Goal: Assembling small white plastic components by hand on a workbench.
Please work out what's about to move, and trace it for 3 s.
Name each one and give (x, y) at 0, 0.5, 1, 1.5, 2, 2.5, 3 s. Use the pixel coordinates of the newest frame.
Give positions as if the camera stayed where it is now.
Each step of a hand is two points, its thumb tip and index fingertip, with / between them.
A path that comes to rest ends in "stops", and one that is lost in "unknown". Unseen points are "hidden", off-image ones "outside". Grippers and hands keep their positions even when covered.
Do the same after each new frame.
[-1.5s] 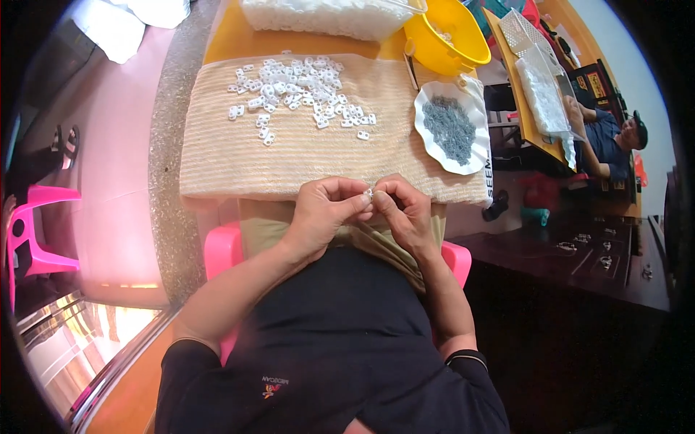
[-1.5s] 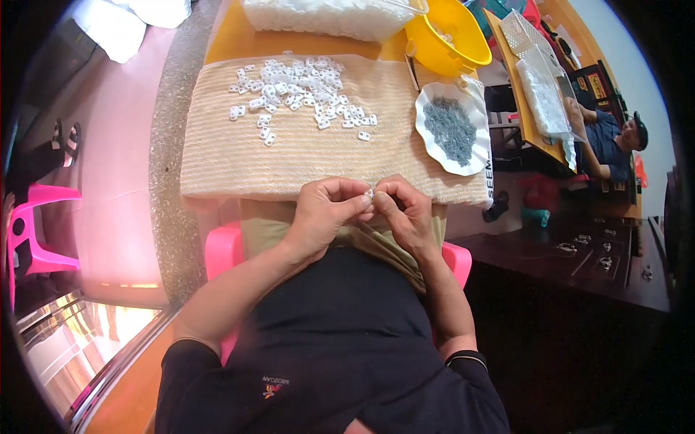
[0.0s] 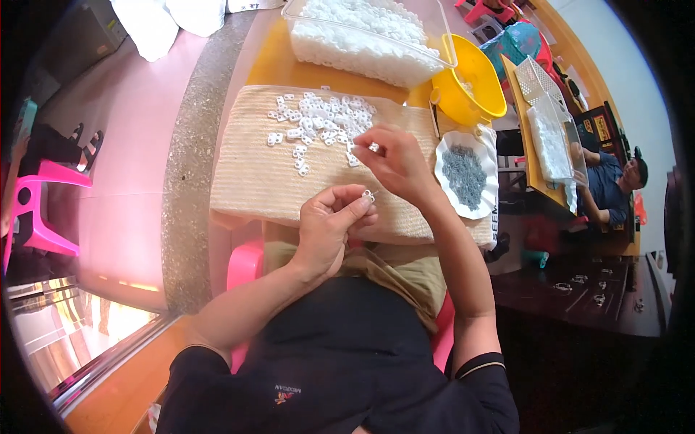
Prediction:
small white plastic component with metal spring: (368, 196) (332, 182) (309, 248) (327, 242) (354, 189) (368, 184) (366, 174)
small white plastic piece with holes: (374, 146) hidden hidden hidden (366, 200) (377, 197) (382, 184)
left hand: (364, 201)/(363, 191) (329, 188)/(328, 178) (297, 251)/(301, 237) (312, 244)/(318, 233) (346, 195)/(344, 184) (361, 189)/(360, 179) (361, 178)/(360, 170)
right hand: (361, 150)/(361, 142) (311, 124)/(312, 118) (285, 145)/(296, 134) (337, 183)/(332, 168) (371, 203)/(366, 194) (381, 204)/(373, 188) (386, 191)/(379, 179)

